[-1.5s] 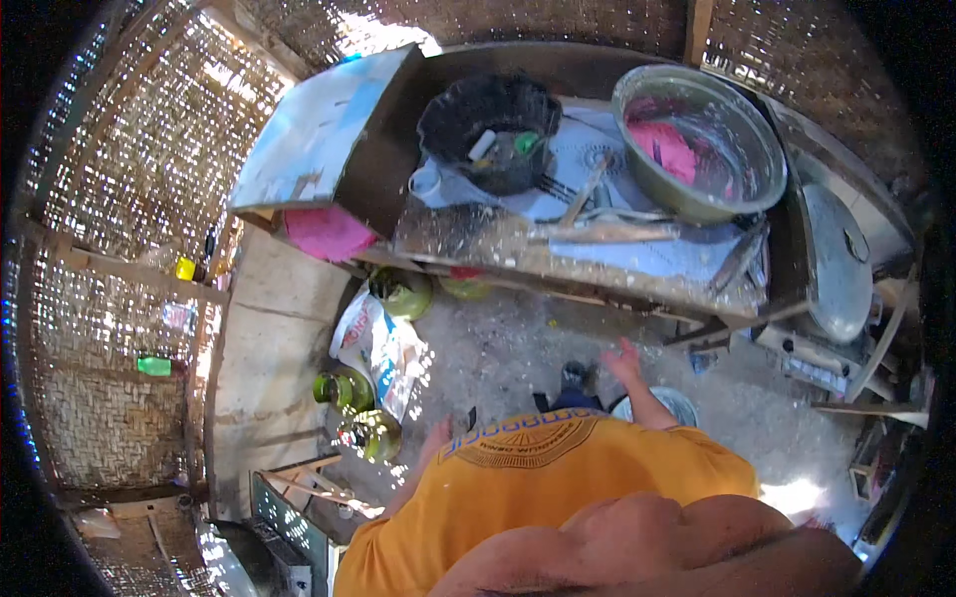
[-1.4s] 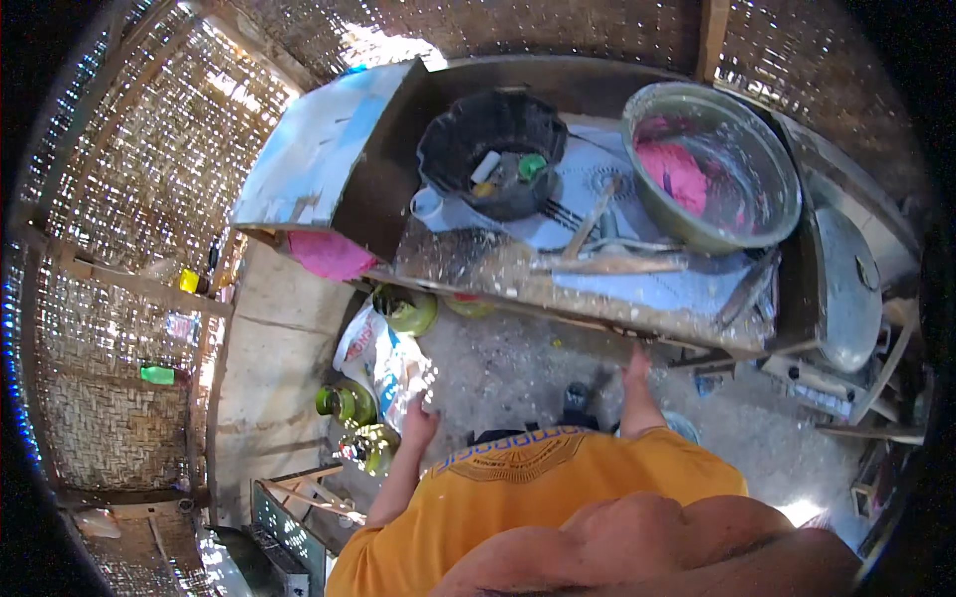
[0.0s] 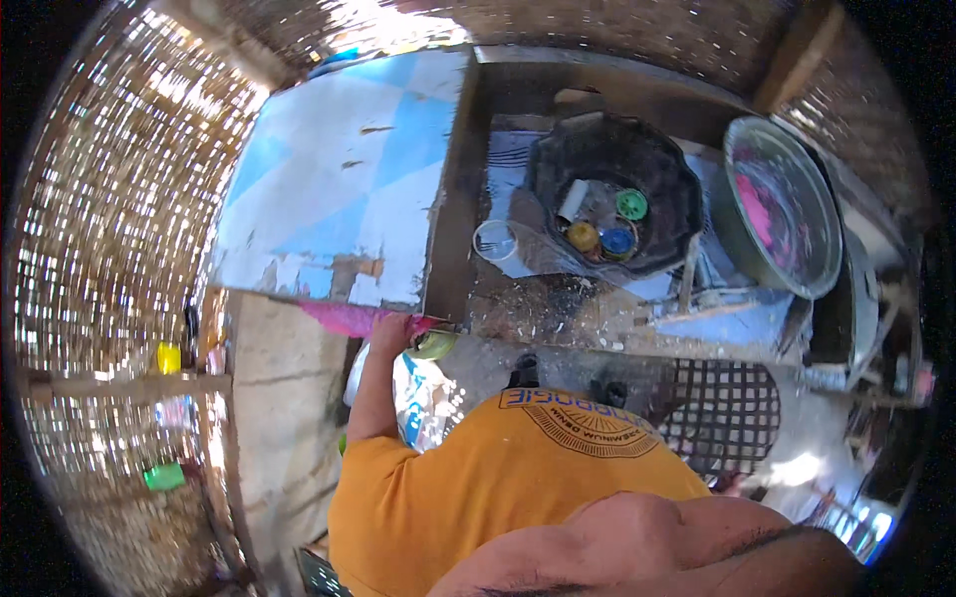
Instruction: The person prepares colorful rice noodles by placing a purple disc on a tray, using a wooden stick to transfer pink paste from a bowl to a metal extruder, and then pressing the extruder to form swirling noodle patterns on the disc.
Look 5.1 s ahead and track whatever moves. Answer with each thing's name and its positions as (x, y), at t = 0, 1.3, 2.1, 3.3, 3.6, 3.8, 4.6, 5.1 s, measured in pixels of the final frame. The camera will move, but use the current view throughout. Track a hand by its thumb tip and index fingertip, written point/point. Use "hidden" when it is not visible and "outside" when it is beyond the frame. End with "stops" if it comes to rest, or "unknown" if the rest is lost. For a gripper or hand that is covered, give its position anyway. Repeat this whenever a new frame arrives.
round woven bamboo tray: (717, 415) (623, 206) stops
purple cloth disc: (356, 318) (506, 85) (647, 196) (624, 196) stops
metal extruder barrel with dark handles: (705, 294) hidden hidden (783, 298) (718, 251) (693, 237) (674, 239) (679, 233)
wooden extruder plunger with white piston: (702, 312) (702, 312) (702, 312) (801, 301) (751, 234) (719, 218) (696, 214) (694, 208)
left hand: (415, 329)/(409, 322) (427, 107)/(431, 65) (622, 315)/(628, 273) (677, 263)/(655, 182) (623, 59)/(726, 65) (560, 83)/(638, 59) (515, 87)/(587, 56) (502, 75)/(583, 39)
right hand: (736, 467)/(730, 456) (759, 247)/(754, 235) (715, 217)/(730, 174) (809, 397)/(810, 350) (787, 285)/(746, 299) (765, 238)/(734, 274) (751, 243)/(738, 273) (753, 246)/(746, 268)

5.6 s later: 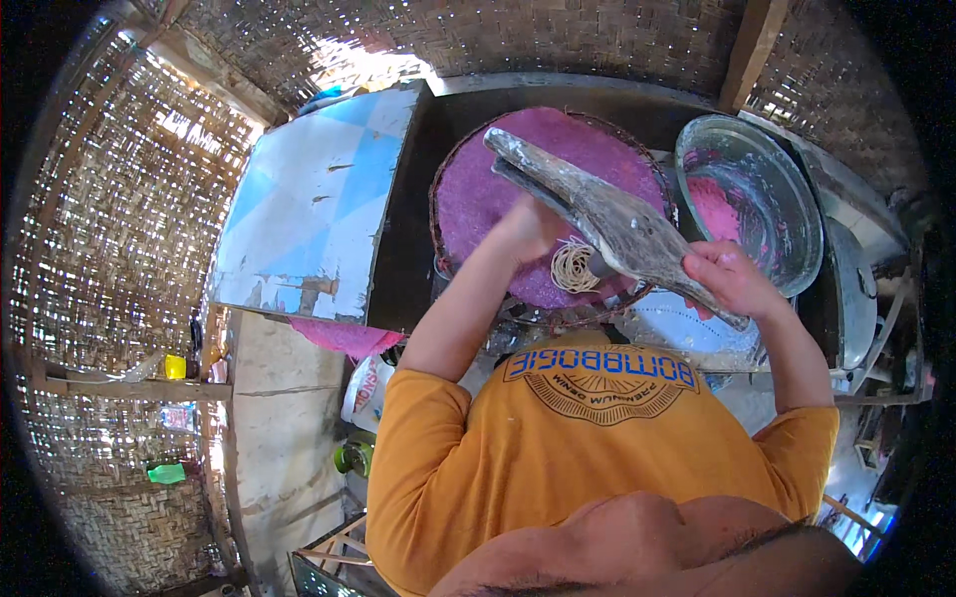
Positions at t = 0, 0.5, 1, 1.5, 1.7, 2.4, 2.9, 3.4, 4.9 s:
metal extruder barrel with dark handles: (599, 254) (611, 218) (527, 228) (393, 305) (402, 307) (674, 225) (705, 192) (569, 180) (507, 116)
wooden extruder plunger with white piston: (617, 224) (640, 205) (545, 190) (390, 276) (398, 279) (781, 191) (879, 217) (687, 185) (633, 311)
flat wooden stick: hidden hidden hidden hidden hidden hidden (721, 269) (625, 276) (833, 258)
left hand: (556, 171)/(589, 178) (581, 222)/(588, 233) (561, 225)/(543, 191) (399, 262)/(398, 244) (398, 259)/(400, 241) (651, 230)/(648, 210) (726, 215)/(736, 184) (564, 193)/(579, 148) (518, 141)/(564, 123)
right hand: (685, 262)/(679, 282) (687, 240)/(682, 261) (614, 218)/(594, 242) (567, 246)/(561, 252) (570, 232)/(563, 232) (726, 209)/(738, 145) (898, 232)/(904, 234) (611, 286)/(609, 284) (763, 203)/(756, 164)

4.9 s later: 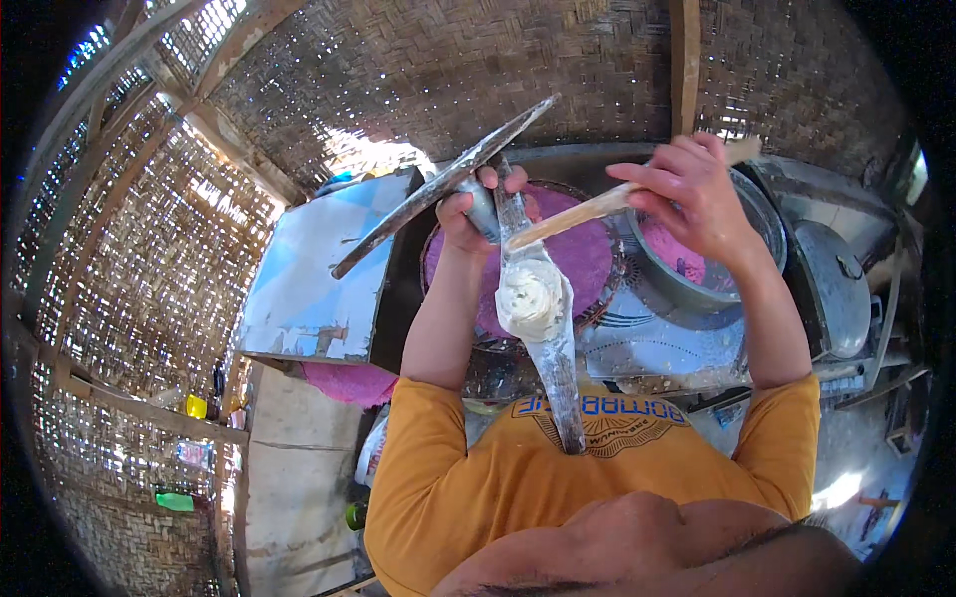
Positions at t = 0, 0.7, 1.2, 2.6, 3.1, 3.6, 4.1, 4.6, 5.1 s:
metal extruder barrel with dark handles: (448, 185) (400, 222) (403, 203) (499, 158) (471, 153) (491, 151) (499, 153) (428, 160) (467, 157)
wooden extruder plunger with white piston: (533, 297) (502, 305) (540, 205) (529, 140) (530, 154) (545, 162) (557, 164) (535, 180) (541, 170)
flat wooden stick: (627, 196) (607, 283) (643, 249) (616, 128) (573, 130) (600, 148) (634, 115) (628, 169) (616, 185)
left hand: (457, 201)/(487, 184) (411, 231)/(428, 212) (434, 186)/(434, 167) (513, 167)/(492, 142) (485, 152)/(463, 126) (509, 156)/(493, 133) (511, 153)/(491, 132) (460, 157)/(452, 141) (487, 156)/(475, 143)
right hand: (644, 202)/(624, 172) (635, 284)/(633, 264) (653, 252)/(657, 235) (577, 156)/(574, 130) (612, 144)/(615, 119) (613, 160)/(618, 142) (616, 140)/(601, 120) (643, 185)/(642, 179) (627, 199)/(626, 198)

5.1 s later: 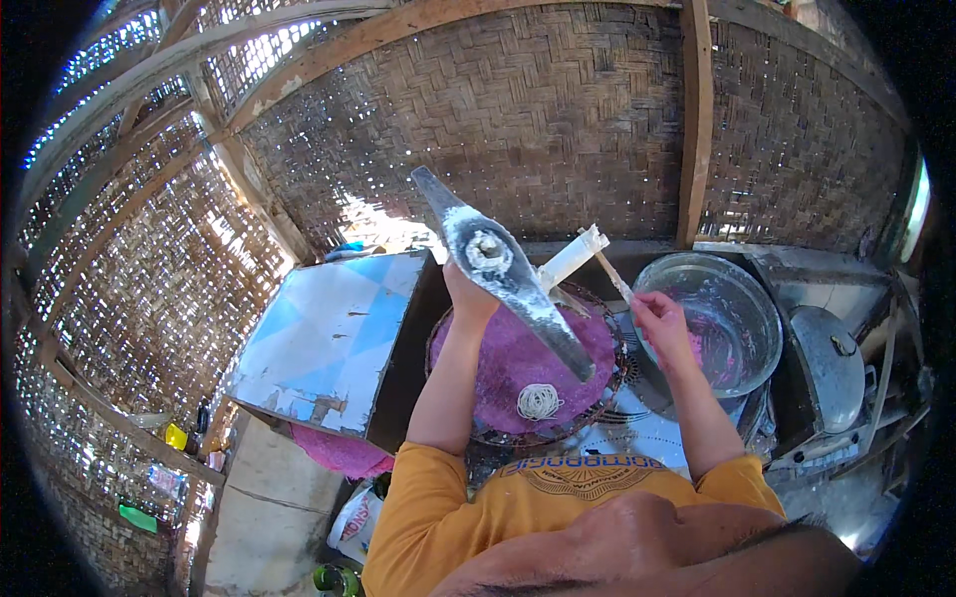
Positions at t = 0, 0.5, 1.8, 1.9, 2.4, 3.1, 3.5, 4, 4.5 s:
metal extruder barrel with dark handles: (487, 254) (527, 259) (535, 260) (538, 265) (542, 262) (337, 310) (347, 341) (475, 362) (481, 359)
wooden extruder plunger with white piston: (556, 273) (562, 249) (595, 277) (599, 281) (601, 289) (454, 298) (460, 355) (548, 309) (506, 331)
flat wooden stick: (624, 290) (632, 286) (666, 236) (657, 244) (645, 279) (616, 338) (547, 320) stops
left hand: (506, 256)/(495, 241) (538, 259)/(523, 235) (556, 266)/(540, 237) (559, 269)/(544, 238) (557, 273)/(539, 245) (360, 297)/(356, 273) (369, 348)/(360, 324) (489, 374)/(489, 339) (501, 376)/(495, 343)
right hand: (633, 303)/(632, 301) (649, 295)/(642, 294) (702, 247)/(706, 227) (686, 255)/(691, 238) (659, 295)/(661, 273) (630, 347)/(629, 339) (562, 326)/(528, 336) (560, 328)/(539, 286) (527, 386)/(508, 315)

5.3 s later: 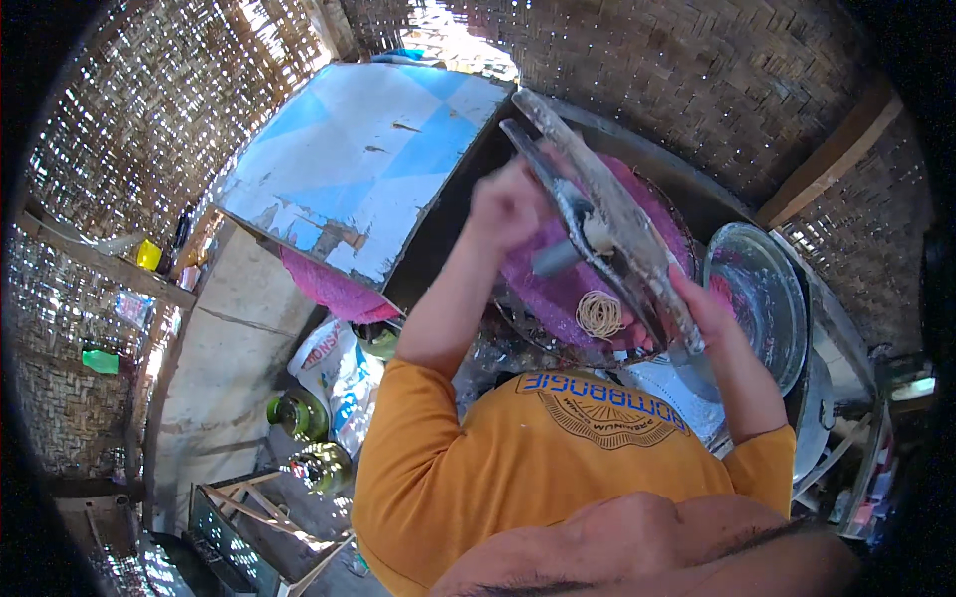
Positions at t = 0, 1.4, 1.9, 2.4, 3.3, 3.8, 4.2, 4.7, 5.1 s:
metal extruder barrel with dark handles: (577, 236) (566, 237) (562, 267) (581, 277) (568, 221) (531, 221) (528, 207) (538, 204) (531, 233)
wooden extruder plunger with white piston: (620, 216) (609, 239) (596, 263) (605, 261) (589, 199) (541, 200) (539, 183) (547, 180) (547, 210)
left hand: (530, 179)/(570, 143) (436, 124)/(492, 98) (438, 143)/(496, 122) (570, 260)/(580, 258) (430, 103)/(489, 71) (401, 132)/(448, 101) (364, 113)/(415, 73) (359, 111)/(405, 74) (368, 127)/(417, 99)
right hand: (670, 267)/(629, 296) (671, 291)/(662, 296) (660, 315)/(646, 312) (666, 314)/(659, 325) (647, 219)/(628, 262) (602, 223)/(603, 255) (604, 214)/(603, 228) (617, 212)/(619, 220) (615, 244)/(616, 251)

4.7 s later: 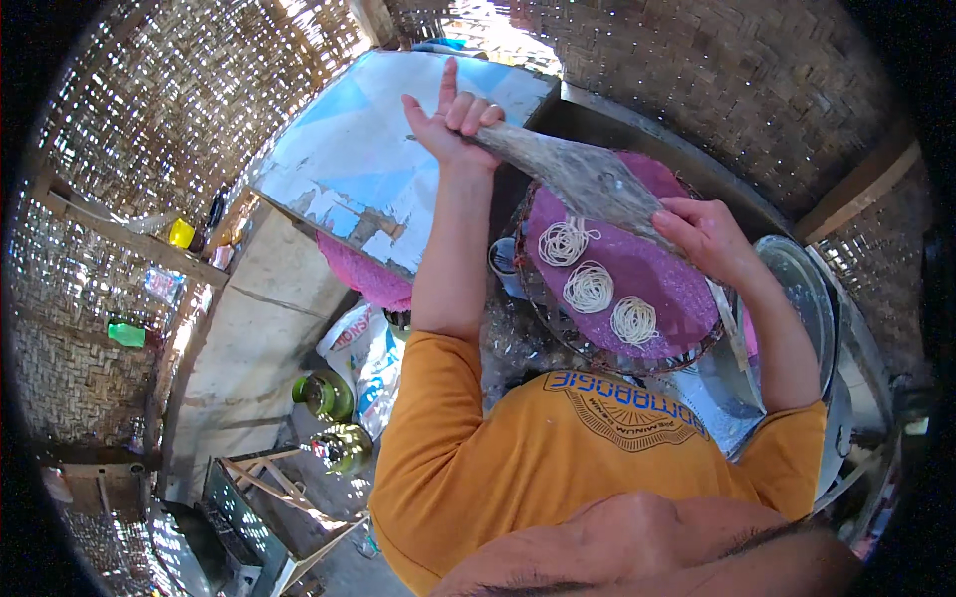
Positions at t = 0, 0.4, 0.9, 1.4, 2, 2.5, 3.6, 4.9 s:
metal extruder barrel with dark handles: (580, 206) (571, 236) (603, 233) (615, 217) (544, 204) (409, 296) (654, 282) (457, 184)
wooden extruder plunger with white piston: (590, 182) (588, 213) (617, 214) (629, 197) (557, 184) (383, 274) (684, 186) (629, 174)
flat wooden stick: (723, 309) (723, 309) (723, 309) (723, 309) (723, 309) (723, 309) hidden (686, 267)
left hand: (399, 101)/(446, 67) (408, 118)/(459, 92) (518, 119)/(567, 126) (568, 199)/(578, 220) (562, 216)/(542, 174) (386, 259)/(414, 240) (642, 246)/(640, 233) (458, 194)/(492, 157)
right hand: (658, 219)/(660, 227) (654, 252)/(655, 258) (672, 261)/(672, 270) (675, 252)/(672, 253) (614, 240)/(602, 240) (601, 249)/(598, 235) (666, 226)/(694, 160) (692, 284)/(700, 270)

